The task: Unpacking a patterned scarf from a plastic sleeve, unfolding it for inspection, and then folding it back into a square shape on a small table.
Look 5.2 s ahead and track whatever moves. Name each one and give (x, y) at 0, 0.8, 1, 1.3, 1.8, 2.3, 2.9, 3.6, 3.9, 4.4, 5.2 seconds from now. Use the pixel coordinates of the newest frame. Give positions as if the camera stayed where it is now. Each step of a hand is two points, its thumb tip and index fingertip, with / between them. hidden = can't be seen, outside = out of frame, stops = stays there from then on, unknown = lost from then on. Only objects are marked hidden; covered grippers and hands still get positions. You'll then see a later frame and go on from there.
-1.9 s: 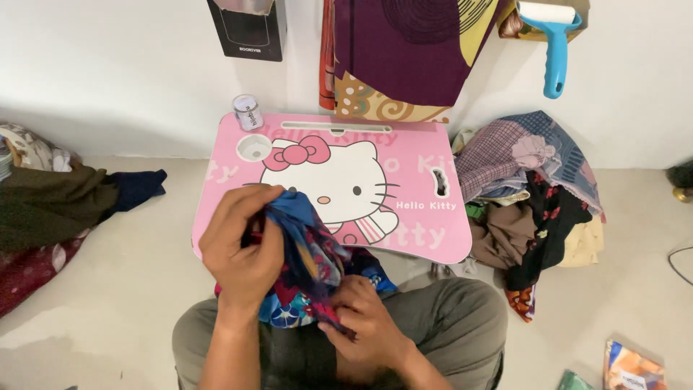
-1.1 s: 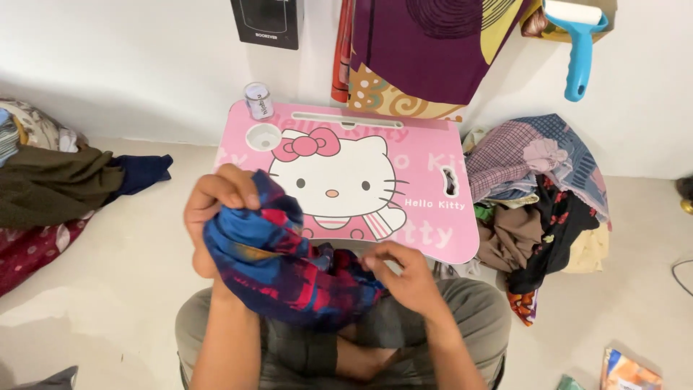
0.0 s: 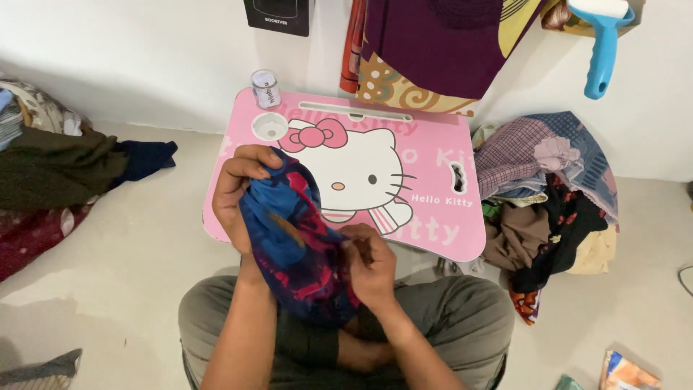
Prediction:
left hand: (257, 175)/(265, 183) (275, 175)/(281, 182) (273, 173)/(279, 182) (266, 170)/(276, 180) (263, 165)/(273, 176) (268, 166)/(275, 175) (220, 174)/(226, 178) (187, 212)/(190, 195) (185, 205)/(185, 192) (187, 203)/(189, 189) (193, 200)/(195, 190)
right hand: (345, 246)/(342, 241) (355, 245)/(356, 239) (355, 249)/(367, 243) (360, 246)/(360, 243) (348, 262)/(351, 253) (328, 281)/(333, 266) (367, 267)/(376, 267) (424, 259)/(439, 255) (427, 262)/(434, 256) (431, 263)/(437, 258) (431, 266)/(438, 262)

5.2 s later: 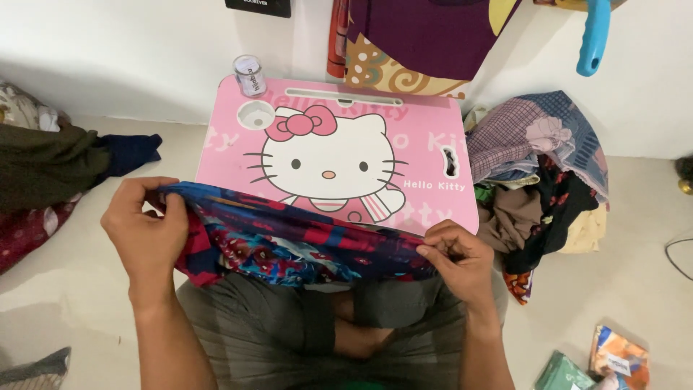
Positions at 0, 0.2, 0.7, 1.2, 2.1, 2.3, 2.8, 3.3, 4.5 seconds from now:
navy and red floral scarf: (295, 241) (301, 243) (309, 238) (296, 250) (342, 255) (338, 255) (339, 251) (332, 251) (328, 251)
left hand: (170, 197)/(172, 186) (177, 203)/(178, 191) (388, 277)/(395, 240) (378, 250)/(379, 247) (326, 208)/(328, 200) (322, 207)/(325, 198) (325, 196)/(328, 192) (335, 194)/(336, 184) (286, 194)/(292, 191)
right hand: (420, 251)/(427, 246) (428, 249)/(436, 243) (411, 264)/(417, 259) (392, 268)/(404, 263) (347, 302)/(353, 296) (358, 272)/(358, 275) (373, 246)/(365, 252) (332, 290)/(335, 281) (382, 254)/(387, 254)

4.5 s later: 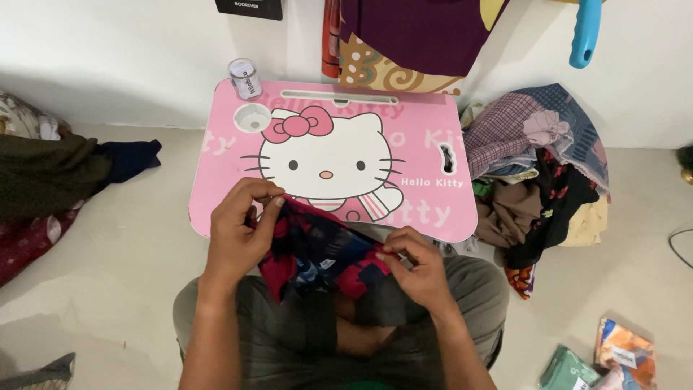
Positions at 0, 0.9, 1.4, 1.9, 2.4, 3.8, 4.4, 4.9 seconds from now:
navy and red floral scarf: (323, 251) (323, 250) (329, 249) (334, 249) (356, 242) (319, 261) (340, 263) (348, 251)
left hand: (278, 196)/(284, 193) (274, 203)/(286, 200) (279, 214)/(281, 212) (283, 224)/(285, 223) (304, 215)/(308, 206) (310, 228)/(333, 201) (339, 246)/(341, 234) (329, 225)/(328, 223)
right hand: (377, 253)/(382, 253) (400, 248)/(411, 248) (420, 227)/(430, 222) (436, 219)/(443, 213) (469, 192)/(485, 185) (326, 250)/(323, 234) (352, 231)/(348, 228) (365, 222)/(368, 213)

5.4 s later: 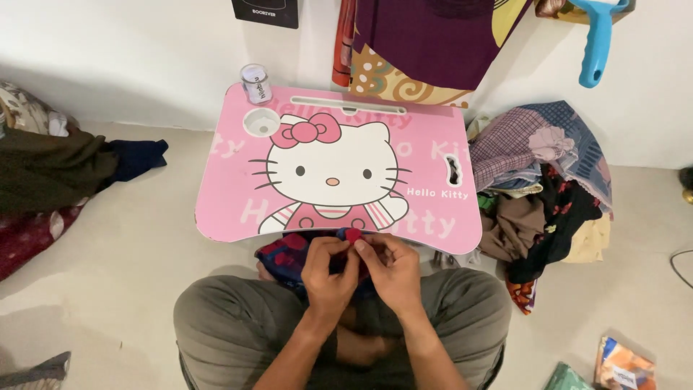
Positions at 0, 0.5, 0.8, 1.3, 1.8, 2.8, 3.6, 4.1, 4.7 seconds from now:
navy and red floral scarf: (295, 260) (297, 262) (295, 265) (298, 264) (298, 264) (307, 263) (305, 263) (372, 273) (407, 258)
left hand: (354, 250)/(345, 245) (362, 259)/(356, 250) (359, 249)/(361, 239) (386, 244)/(386, 234) (380, 243)/(382, 240) (385, 249)/(385, 232) (389, 248)/(385, 233) (374, 255)/(368, 254) (378, 292)/(375, 284)
right hand: (360, 248)/(361, 243) (358, 245)/(359, 242) (371, 243)/(370, 249) (396, 243)/(386, 241) (401, 239)/(395, 231) (398, 238)/(397, 235) (397, 243)/(397, 230) (445, 229)/(459, 227) (557, 191)/(603, 188)

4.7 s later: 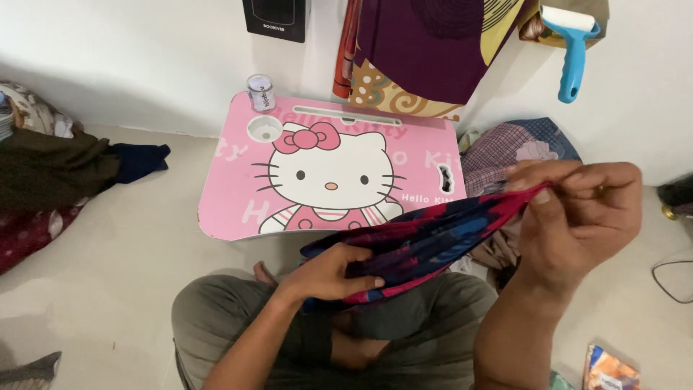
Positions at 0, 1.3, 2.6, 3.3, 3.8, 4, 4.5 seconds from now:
navy and red floral scarf: (406, 249) (388, 246) (346, 258) (347, 259) (362, 259) (365, 260) (351, 217)
left hand: (377, 284)/(374, 277) (276, 277)/(269, 250) (201, 202)/(196, 194) (221, 217)/(220, 201) (234, 228)/(244, 204) (221, 223)/(226, 210) (115, 159)/(104, 130)
right hand: (542, 184)/(581, 181) (576, 171)/(596, 168) (509, 239)/(520, 242) (509, 243)/(519, 244) (536, 227)/(554, 235) (557, 230)/(574, 235) (619, 149)/(638, 166)

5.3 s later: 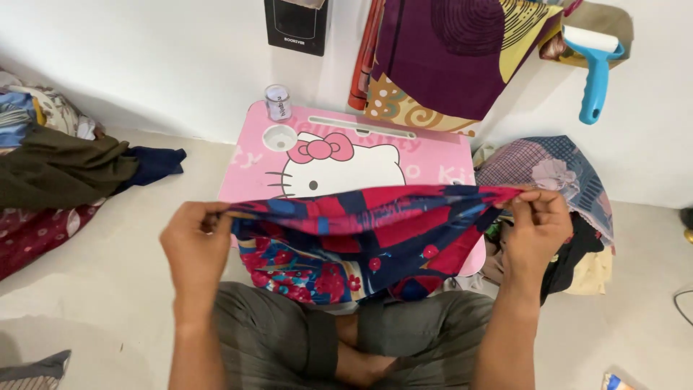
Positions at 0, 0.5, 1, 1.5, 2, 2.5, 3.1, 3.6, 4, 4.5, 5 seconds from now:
navy and red floral scarf: (357, 241) (363, 256) (367, 251) (363, 229) (369, 242) (363, 254) (366, 252) (367, 251) (366, 259) (358, 260) (359, 258)
left hand: (228, 218)/(224, 209) (236, 227)/(239, 213) (222, 219)/(218, 210) (96, 161)/(87, 142) (188, 193)/(187, 181) (198, 217)/(203, 203) (173, 190)/(171, 172) (173, 201)/(176, 182) (195, 206)/(191, 196) (198, 206)/(195, 202) (206, 217)/(214, 211)
right hand: (517, 201)/(527, 199) (540, 222)/(551, 229) (551, 227)/(560, 237) (648, 212)/(671, 213) (590, 195)/(608, 195) (553, 231)/(571, 232) (573, 230)/(592, 234) (582, 219)/(600, 215) (579, 228)/(589, 225) (567, 227)/(577, 226) (575, 227)/(584, 224)

